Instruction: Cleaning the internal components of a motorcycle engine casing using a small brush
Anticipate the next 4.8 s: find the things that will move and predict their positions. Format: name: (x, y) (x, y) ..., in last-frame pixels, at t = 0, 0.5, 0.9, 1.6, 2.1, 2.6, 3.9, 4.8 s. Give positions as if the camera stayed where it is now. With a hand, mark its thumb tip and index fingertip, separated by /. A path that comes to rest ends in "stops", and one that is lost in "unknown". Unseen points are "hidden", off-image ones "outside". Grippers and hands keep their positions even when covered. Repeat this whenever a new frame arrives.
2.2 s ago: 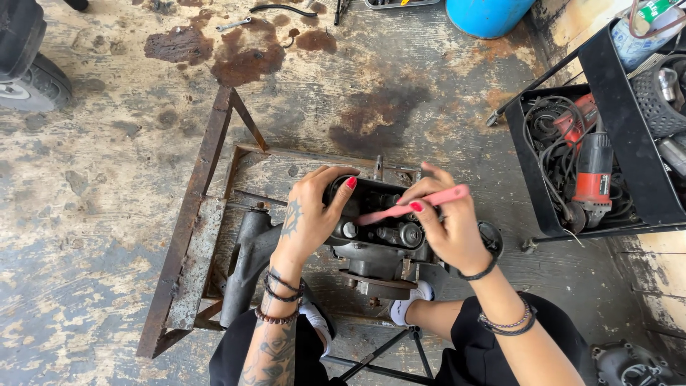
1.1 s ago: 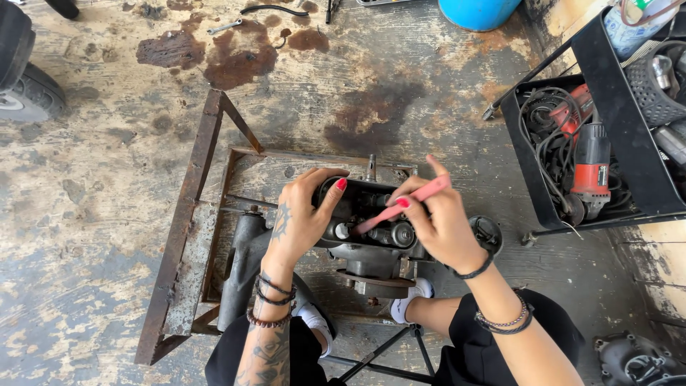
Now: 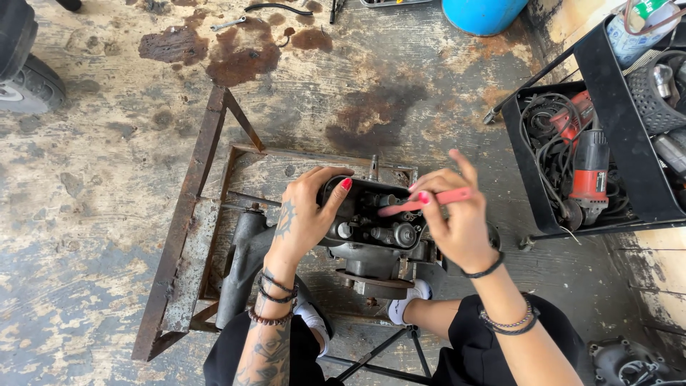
pink toothbrush: (424, 203) (421, 208) (436, 210) (493, 198) (469, 196) (450, 200) (518, 187) (462, 209)
right hand: (420, 189)/(415, 203) (411, 197)/(412, 213) (437, 187)/(421, 210) (504, 169)/(481, 199) (466, 168)/(456, 196) (438, 184)/(444, 205) (519, 166)/(496, 195) (445, 189)/(445, 212)

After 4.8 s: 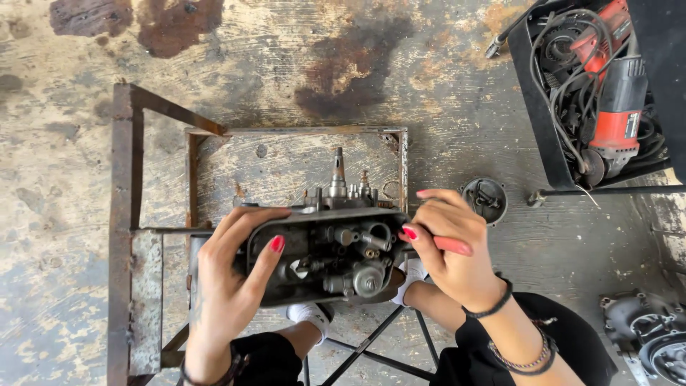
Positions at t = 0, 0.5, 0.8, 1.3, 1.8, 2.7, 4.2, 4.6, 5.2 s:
pink toothbrush: (437, 242) (443, 261) (370, 260) (301, 314) (340, 300) (323, 298) (308, 294) (282, 306) (315, 291)
left hand: (278, 236)/(287, 216) (266, 232)/(281, 215) (257, 227)/(274, 214) (261, 243)/(276, 222) (260, 240)/(276, 217) (263, 236)/(280, 215) (257, 229)/(280, 211) (241, 220)/(280, 211) (241, 218)/(279, 208)
right hand: (413, 220)/(417, 241) (427, 244)/(419, 242) (341, 251)/(367, 258) (259, 313)/(295, 315) (301, 302)/(331, 300) (285, 312)/(311, 306) (272, 281)/(318, 298) (240, 297)/(283, 315) (292, 271)/(313, 299)

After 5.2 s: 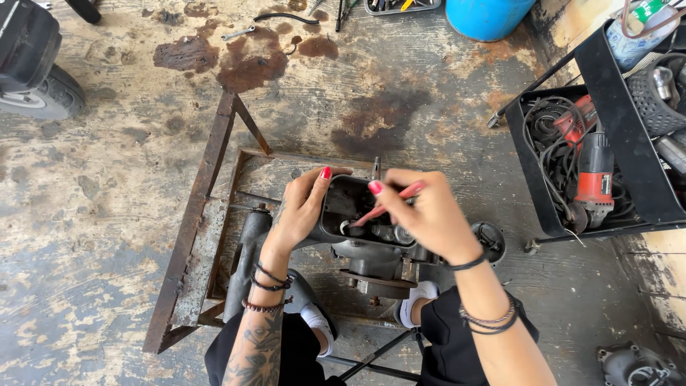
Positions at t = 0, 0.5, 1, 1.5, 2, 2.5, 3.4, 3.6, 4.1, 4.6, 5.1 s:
pink toothbrush: (387, 205) (383, 180) (383, 184) (388, 186) (399, 183) (393, 191) (400, 184) (401, 184) (406, 184) stops
right hand: (375, 186)/(383, 213) (376, 179)/(376, 177) (373, 184)/(373, 183) (379, 181)/(382, 184) (394, 168)/(397, 185) (386, 173)/(401, 192) (397, 166)/(401, 190) (394, 164)/(398, 193) (399, 159)/(400, 190) (407, 156)/(410, 184) (399, 160)/(398, 189)

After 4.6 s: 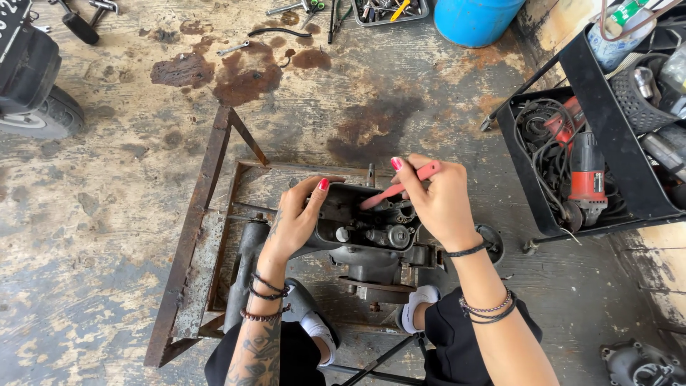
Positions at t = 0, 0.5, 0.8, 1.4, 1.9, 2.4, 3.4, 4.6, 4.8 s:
pink toothbrush: (401, 186) (398, 188) (399, 189) (400, 191) (410, 188) (419, 190) (425, 193) (409, 204) (403, 203)
right hand: (396, 162)/(401, 188) (389, 166)/(390, 194) (394, 163)/(394, 195) (392, 168)/(392, 196) (404, 167)/(417, 195) (395, 176)/(424, 198) (410, 166)/(414, 190) (386, 195)/(409, 206) (376, 194)/(399, 205)

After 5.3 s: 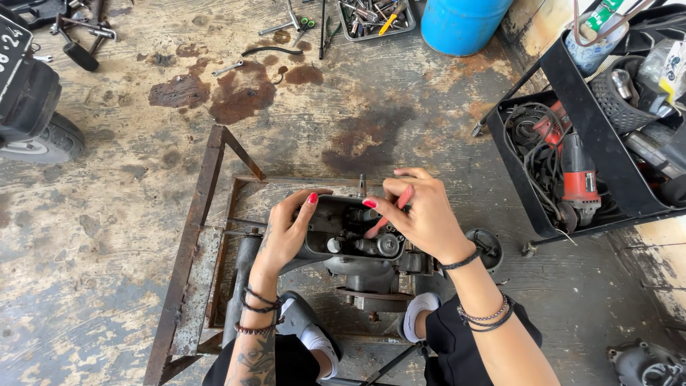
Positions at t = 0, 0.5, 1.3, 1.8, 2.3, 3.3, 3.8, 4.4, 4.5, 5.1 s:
pink toothbrush: (390, 212) (393, 210) (354, 237) (348, 238) (374, 250) (347, 243) (328, 230) (348, 237) (341, 243) (339, 232)
right hand: (367, 199)/(390, 215) (383, 184)/(391, 211) (323, 237)/(346, 245) (327, 233)/(349, 246) (350, 249)/(366, 254) (315, 255)/(339, 247) (306, 237)/(326, 242) (315, 231)/(330, 251) (310, 236)/(330, 253) (318, 249)/(325, 236)

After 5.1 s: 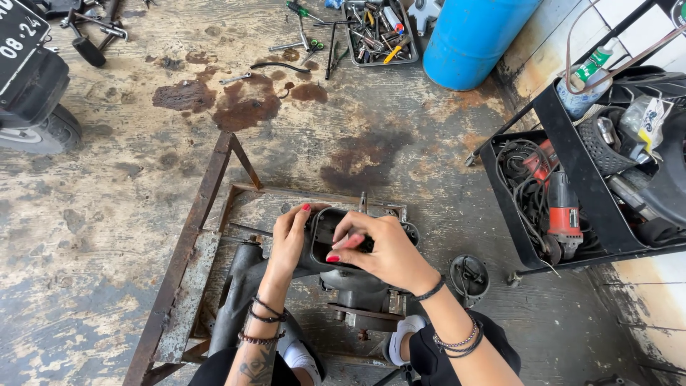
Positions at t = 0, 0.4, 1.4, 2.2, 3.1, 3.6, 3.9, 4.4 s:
pink toothbrush: (347, 243) (353, 234) (355, 247) (347, 236) (354, 239) (366, 249) (355, 244) (354, 243)
right hand: (327, 258)/(333, 246) (341, 236)/(346, 243) (345, 251)/(359, 261) (340, 240)/(355, 252) (347, 242)/(360, 253) (360, 240)/(365, 253) (346, 244)/(356, 259) (345, 244)/(356, 256)

